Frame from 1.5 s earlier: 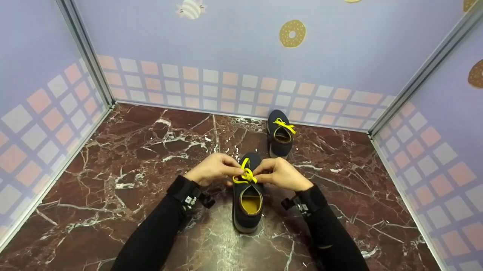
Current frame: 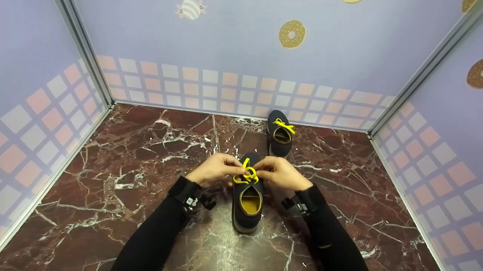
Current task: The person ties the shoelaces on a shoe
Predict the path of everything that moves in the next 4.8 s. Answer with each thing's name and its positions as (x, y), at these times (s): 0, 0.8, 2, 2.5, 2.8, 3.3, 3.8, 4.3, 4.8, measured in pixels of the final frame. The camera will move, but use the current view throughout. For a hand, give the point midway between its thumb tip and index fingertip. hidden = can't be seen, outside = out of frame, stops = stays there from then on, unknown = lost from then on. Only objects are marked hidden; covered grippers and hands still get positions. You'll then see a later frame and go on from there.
left hand: (243, 169) (242, 166) (244, 162) (240, 165) (237, 165) (233, 166) (237, 174) (230, 178) (239, 185)
right hand: (252, 169) (251, 172) (276, 174) (264, 174) (258, 179) (259, 178) (261, 178) (272, 180) (260, 184)

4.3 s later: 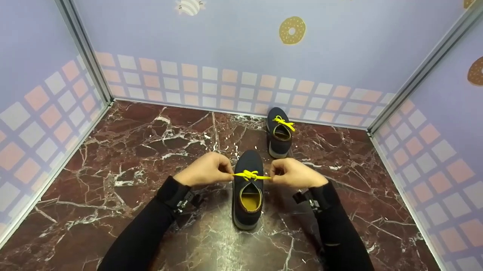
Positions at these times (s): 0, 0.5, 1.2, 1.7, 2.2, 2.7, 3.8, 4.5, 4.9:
left hand: (230, 175) (238, 182) (238, 180) (240, 181) (237, 179) (233, 180) (230, 159) (241, 183) (238, 183)
right hand: (272, 177) (260, 181) (267, 178) (260, 178) (264, 180) (265, 180) (264, 168) stops

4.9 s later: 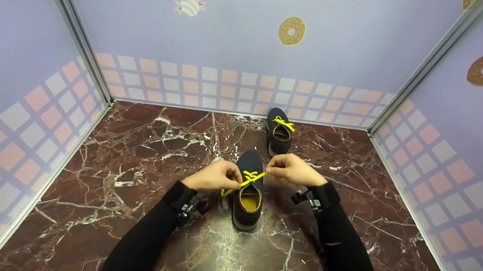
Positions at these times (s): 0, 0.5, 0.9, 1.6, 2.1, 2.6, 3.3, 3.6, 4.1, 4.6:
left hand: (238, 183) (233, 182) (234, 171) (241, 161) (243, 163) (241, 155) (235, 164) stops
right hand: (264, 169) (265, 169) (264, 168) (264, 169) (264, 172) (265, 173) (266, 172) (268, 173) (272, 173) (260, 153)

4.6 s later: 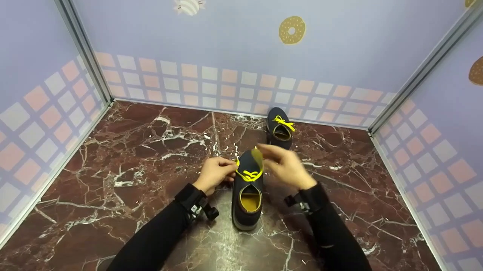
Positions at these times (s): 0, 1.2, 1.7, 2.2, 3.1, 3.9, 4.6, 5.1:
left hand: (236, 162) (236, 162) (236, 162) (236, 162) (236, 162) (223, 158) (229, 156) (224, 157)
right hand: (260, 153) (253, 169) (252, 168) (248, 174) (245, 178) stops

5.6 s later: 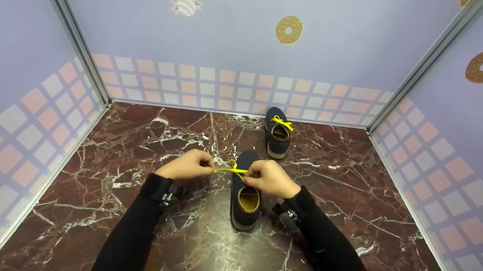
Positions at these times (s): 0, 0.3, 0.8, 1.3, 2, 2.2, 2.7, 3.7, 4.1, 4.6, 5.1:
left hand: (209, 169) (201, 177) (224, 176) (235, 177) (230, 184) (231, 183) (228, 185) (235, 188) (236, 190) (238, 191) (238, 183)

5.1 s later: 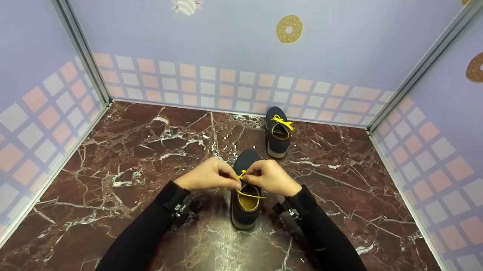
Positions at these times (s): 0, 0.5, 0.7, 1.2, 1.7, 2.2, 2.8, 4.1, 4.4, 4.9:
right hand: (242, 176) (242, 176) (243, 176) (243, 176) (244, 176) (244, 176) (245, 175) (250, 177) (250, 188) (246, 197)

